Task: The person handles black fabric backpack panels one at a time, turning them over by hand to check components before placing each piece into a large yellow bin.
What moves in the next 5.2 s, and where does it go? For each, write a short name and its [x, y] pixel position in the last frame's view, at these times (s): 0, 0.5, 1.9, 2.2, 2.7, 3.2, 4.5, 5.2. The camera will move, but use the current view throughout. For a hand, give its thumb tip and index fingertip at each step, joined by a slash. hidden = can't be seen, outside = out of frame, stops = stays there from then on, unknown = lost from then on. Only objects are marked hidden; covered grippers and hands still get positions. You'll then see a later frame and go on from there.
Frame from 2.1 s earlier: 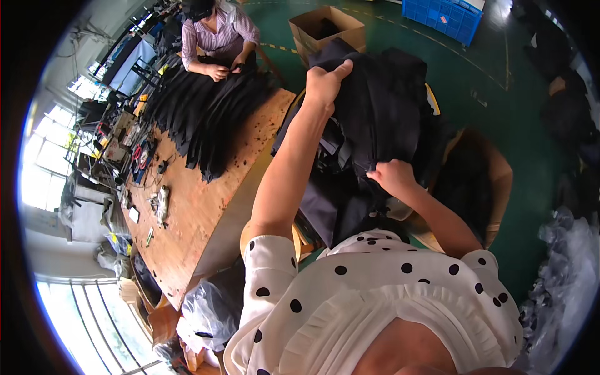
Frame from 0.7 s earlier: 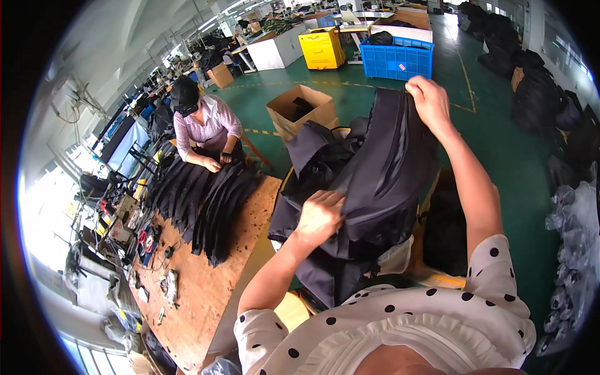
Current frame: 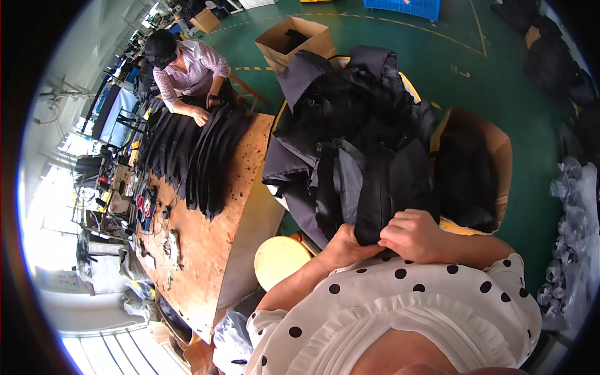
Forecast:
black fabric backpack panel: [380, 187] [405, 202] [510, 124] [476, 159] [461, 172] [449, 186] [414, 174] [414, 174]
black fabric backpack panel: hidden hidden [330, 127] [330, 127] [330, 127] [330, 127] [336, 142] [332, 144]
left hand: [379, 248]/[376, 241] [383, 268]/[389, 257] [381, 179]/[380, 164] [383, 201]/[372, 178] [374, 239]/[367, 225] [380, 241]/[373, 225] [302, 144]/[278, 136] [276, 163]/[250, 132]
right hand: [384, 243]/[392, 238] [403, 132]/[409, 132] [539, 183]/[544, 171] [491, 203]/[505, 194] [436, 197]/[445, 186] [430, 215]/[433, 214] [401, 200]/[397, 188] [389, 119]/[385, 105]

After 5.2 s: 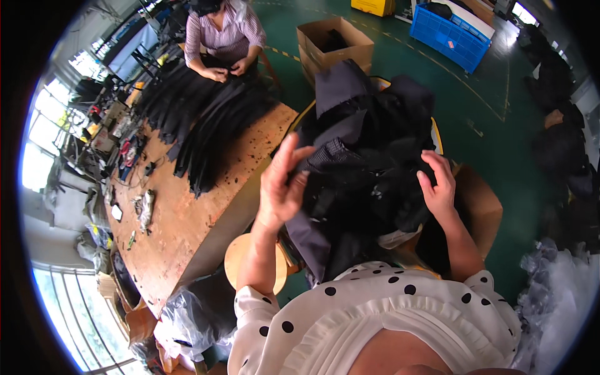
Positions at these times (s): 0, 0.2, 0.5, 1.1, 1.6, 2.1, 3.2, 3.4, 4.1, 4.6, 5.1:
black fabric backpack panel: [356, 169] [352, 152] [359, 141] [361, 119] [349, 92] [362, 135] [374, 135] [373, 109] [378, 126] [371, 131] [381, 142]
left hand: [304, 174]/[293, 133] [319, 133]/[323, 76] [350, 80]/[367, 25] [402, 160]/[399, 151] [343, 78]/[363, 66] [335, 140]/[329, 122] [374, 135]/[363, 168] [361, 101]/[370, 122] [325, 92]/[371, 113] [379, 135]/[396, 171] [407, 184]/[398, 186]
right hand: [422, 169]/[426, 155] [407, 168]/[414, 126] [406, 127]/[400, 133] [398, 60]/[384, 57] [407, 147]/[448, 123] [440, 102]/[431, 116] [419, 90]/[420, 78] [384, 184]/[426, 135] [452, 146]/[437, 146] [411, 156]/[434, 129] [446, 109]/[440, 112]

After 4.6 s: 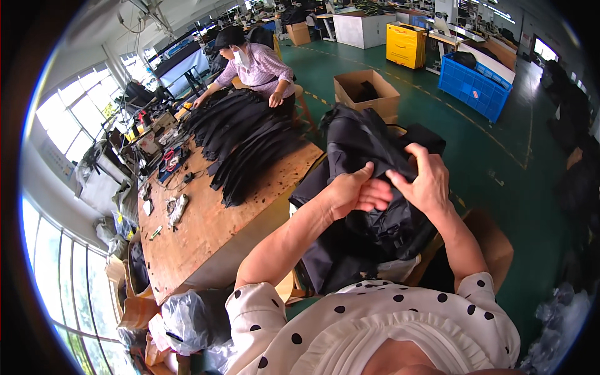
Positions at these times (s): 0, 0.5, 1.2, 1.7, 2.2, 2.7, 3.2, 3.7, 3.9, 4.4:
black fabric backpack panel: [375, 164] [387, 174] [374, 133] [381, 145] [378, 152] [360, 169] [379, 164] [369, 172] [368, 173] [372, 187]
left hand: [370, 158]/[383, 188] [388, 195]/[383, 198] [355, 110]/[354, 106] [351, 101]/[355, 147] [354, 100]/[372, 115] [307, 96]/[337, 97] [334, 113]/[343, 111] [338, 111]/[344, 111] [336, 107]/[339, 112] [341, 108]/[344, 116]
right hand: [391, 172]/[408, 149] [433, 141]/[429, 144] [402, 118]/[427, 87] [424, 90]/[425, 99] [419, 75]/[422, 88] [392, 121]/[384, 126] [396, 89]/[406, 97] [367, 167]/[379, 162] [379, 172]/[382, 170] [364, 178]/[373, 147]

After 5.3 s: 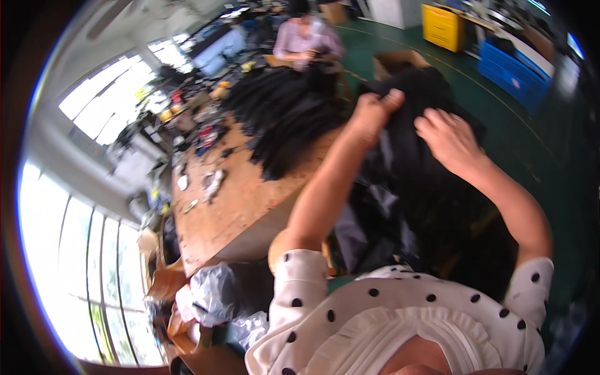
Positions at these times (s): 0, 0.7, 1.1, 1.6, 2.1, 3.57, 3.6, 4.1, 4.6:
black fabric backpack panel: [412, 145] [460, 111] [434, 155] [432, 193] [439, 193] [388, 216] [391, 213] [492, 165] [577, 208]
left hand: [404, 91]/[404, 100] [454, 125]/[448, 117] [406, 215]/[400, 202] [401, 247]/[394, 243] [373, 253]/[378, 240] [353, 221]/[356, 208] [357, 217]/[360, 202] [461, 119]/[458, 108] [518, 207]/[526, 203]
right hand: [428, 128]/[430, 126] [501, 23]/[501, 24] [417, 205]/[421, 206] [410, 242]/[414, 242] [460, 154]/[465, 158] [397, 262]/[394, 254] [397, 261]/[395, 251] [519, 125]/[507, 120] unknown

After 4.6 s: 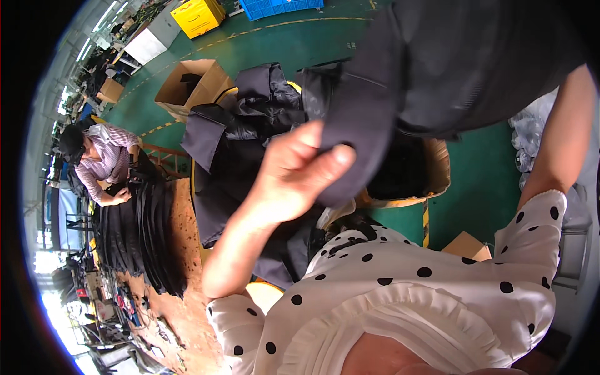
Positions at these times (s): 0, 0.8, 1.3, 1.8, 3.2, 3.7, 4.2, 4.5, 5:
black fabric backpack panel: [441, 75] [471, 135] [424, 158] [383, 146] [373, 169] stops
black fabric backpack panel: hidden [285, 126] [285, 126] [285, 126] [245, 103] [248, 103] [265, 104] [241, 155] [247, 178]
left hand: [345, 148]/[354, 125] [468, 92]/[468, 96] [298, 178]/[297, 171] [282, 261]/[275, 257] [234, 234]/[229, 233] [210, 188]/[188, 178] [293, 207]/[286, 190] [223, 199]/[243, 191] [198, 189]/[213, 180]

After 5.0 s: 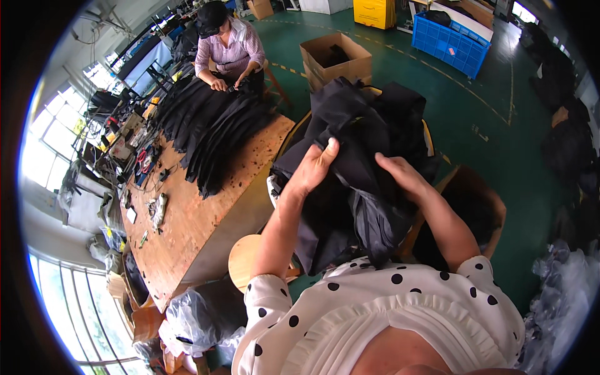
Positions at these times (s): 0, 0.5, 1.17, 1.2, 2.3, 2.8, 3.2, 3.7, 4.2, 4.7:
black fabric backpack panel: [361, 159] [352, 107] [347, 136] [346, 135] [332, 126] [337, 165] [344, 157] [328, 143] [330, 134] [322, 125]
left hand: [334, 133]/[342, 138] [338, 168]/[291, 137] [256, 113]/[259, 114] [253, 110]/[255, 114] [271, 162]/[286, 163] [252, 174]/[269, 177] [316, 147]/[309, 142] [262, 138]/[260, 130] [246, 122]/[284, 113] [246, 81]/[269, 93]
right hand: [378, 153]/[370, 169] [346, 91]/[332, 101] [329, 133]/[321, 148] [323, 147]/[318, 160] [332, 159]/[321, 135] [372, 85]/[366, 94] [325, 154]/[318, 158] [320, 112]/[334, 129] [374, 61]/[373, 86] [350, 149]/[360, 160]

